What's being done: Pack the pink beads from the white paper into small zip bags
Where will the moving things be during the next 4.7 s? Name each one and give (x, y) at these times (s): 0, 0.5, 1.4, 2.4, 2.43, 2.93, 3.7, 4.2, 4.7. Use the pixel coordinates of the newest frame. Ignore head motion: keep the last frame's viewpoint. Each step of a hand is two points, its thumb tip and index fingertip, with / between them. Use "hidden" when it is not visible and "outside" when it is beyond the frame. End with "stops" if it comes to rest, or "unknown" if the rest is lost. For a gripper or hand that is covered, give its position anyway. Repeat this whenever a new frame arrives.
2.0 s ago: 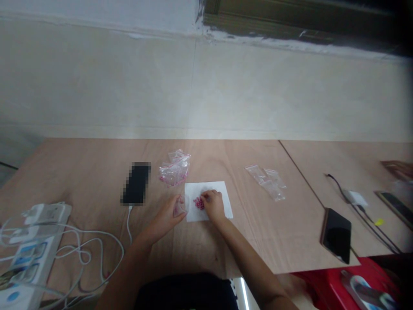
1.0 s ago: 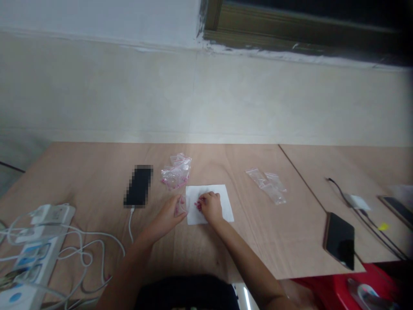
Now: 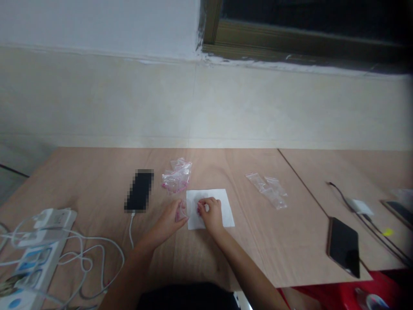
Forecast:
small clear zip bag: (182, 210) (188, 211) (190, 230) (191, 227) (191, 227) (191, 226) (180, 204) (177, 198) (177, 198)
small clear zip bag: (276, 199) (276, 199) (276, 199) (276, 199) (276, 199) (276, 199) (276, 199) (276, 200) (257, 204)
left hand: (187, 218)/(187, 207) (190, 216)/(186, 203) (190, 219)/(184, 228) (190, 218)/(187, 226) (190, 218)/(188, 226) (191, 220)/(189, 228) (175, 199)/(176, 201) (167, 195)/(166, 193) (172, 208)/(173, 204)
right hand: (201, 203)/(197, 204) (193, 213)/(195, 206) (193, 215)/(195, 219) (196, 217)/(199, 219) (196, 217)/(198, 219) (191, 216)/(193, 221) (223, 189)/(224, 184) (266, 198)/(264, 197) unknown

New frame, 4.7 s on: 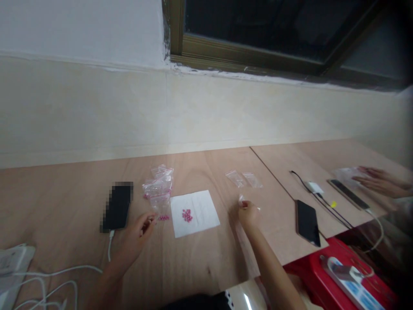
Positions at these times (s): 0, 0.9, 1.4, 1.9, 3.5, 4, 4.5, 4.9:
small clear zip bag: (238, 202) (182, 227) (174, 246) (172, 247) (170, 246) (174, 245) (163, 235) (165, 232)
left hand: (156, 222)/(157, 217) (179, 228)/(176, 230) (182, 235)/(175, 244) (179, 232)/(174, 245) (167, 247)/(173, 231) (180, 254)/(177, 226) (168, 240)/(164, 220) (169, 237)/(167, 219)

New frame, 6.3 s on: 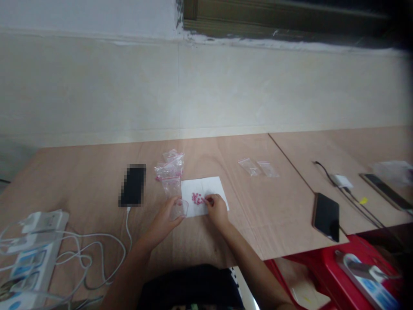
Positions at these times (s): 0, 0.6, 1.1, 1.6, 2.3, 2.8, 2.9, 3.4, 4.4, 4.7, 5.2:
left hand: (182, 216)/(183, 200) (185, 217)/(186, 201) (183, 215)/(184, 200) (180, 217)/(182, 202) (182, 216)/(183, 201) (184, 212)/(186, 198) (183, 212)/(185, 198) (182, 215)/(183, 200) (184, 212)/(184, 198) (182, 213)/(182, 199) (184, 207)/(182, 195)
right hand: (207, 200)/(204, 199) (196, 203)/(193, 201) (201, 196)/(198, 198) (201, 195)/(196, 194) (196, 193)/(193, 194) (194, 196)/(191, 196) (197, 194)/(193, 193) (191, 195)/(188, 197) (197, 196)/(192, 194) (200, 197)/(196, 196) (196, 194)/(195, 194)

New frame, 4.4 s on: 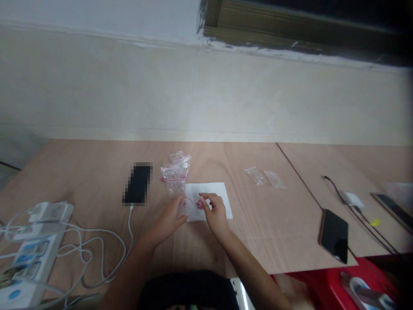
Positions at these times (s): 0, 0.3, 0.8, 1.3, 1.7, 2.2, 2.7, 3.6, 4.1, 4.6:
small clear zip bag: (186, 208) (184, 207) (185, 203) (189, 216) (189, 215) (188, 224) (183, 214) (175, 199) stops
small clear zip bag: (256, 176) (256, 176) (256, 176) (256, 176) (256, 176) (256, 176) (256, 176) (246, 173) (193, 217) (190, 232)
left hand: (187, 215)/(188, 201) (185, 216)/(187, 202) (188, 210)/(186, 198) (183, 208)/(185, 208) (185, 209)/(186, 214) (187, 212)/(185, 220) (176, 207)/(176, 212) (169, 192)/(167, 187) (191, 216)/(186, 222) (194, 224)/(182, 229)
right hand: (201, 200)/(196, 197) (204, 200)/(199, 199) (201, 198)/(199, 197) (200, 206)/(199, 210) (195, 211)/(194, 211) (195, 212)/(196, 215) (193, 206)/(193, 206) (245, 178)/(240, 177) (201, 222)/(188, 219) (192, 221)/(189, 224)

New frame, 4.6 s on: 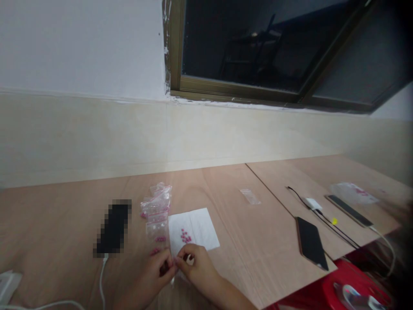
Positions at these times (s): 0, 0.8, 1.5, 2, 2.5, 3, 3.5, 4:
small clear zip bag: (174, 271) (178, 261) (167, 247) (166, 252) (173, 248) (165, 254) (164, 253) (168, 249)
left hand: (180, 264)/(168, 274) (175, 272)/(185, 248) (175, 261)/(175, 239) (176, 266)/(175, 243) (178, 261)/(178, 241) (175, 266)/(174, 244) (175, 264)/(174, 243) (177, 260)/(176, 239)
right hand: (178, 261)/(175, 265) (188, 259)/(188, 264) (195, 241)/(192, 241) (196, 241)/(193, 243) (187, 245)/(184, 245) (188, 239)/(187, 242) (187, 229)/(186, 231) (189, 236)/(184, 234)

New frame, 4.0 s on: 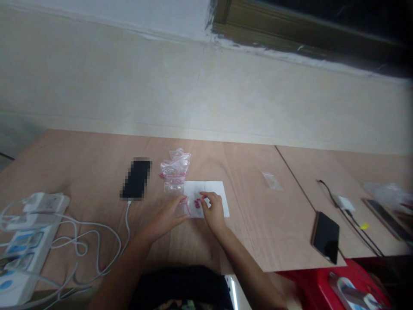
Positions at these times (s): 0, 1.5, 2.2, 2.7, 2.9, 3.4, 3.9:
small clear zip bag: (183, 208) (182, 208) (182, 208) (187, 207) (186, 206) (193, 202) (192, 207)
left hand: (188, 216)/(188, 200) (186, 217)/(187, 201) (186, 217)/(186, 200) (189, 215)/(187, 199) (190, 213)/(185, 198) (187, 197)/(187, 195) (190, 201)/(190, 204)
right hand: (201, 200)/(197, 197) (199, 200)/(195, 201) (200, 200)/(198, 201) (194, 208)/(194, 202) (196, 211)/(196, 208) (203, 195)/(203, 198) (196, 196)/(196, 199)

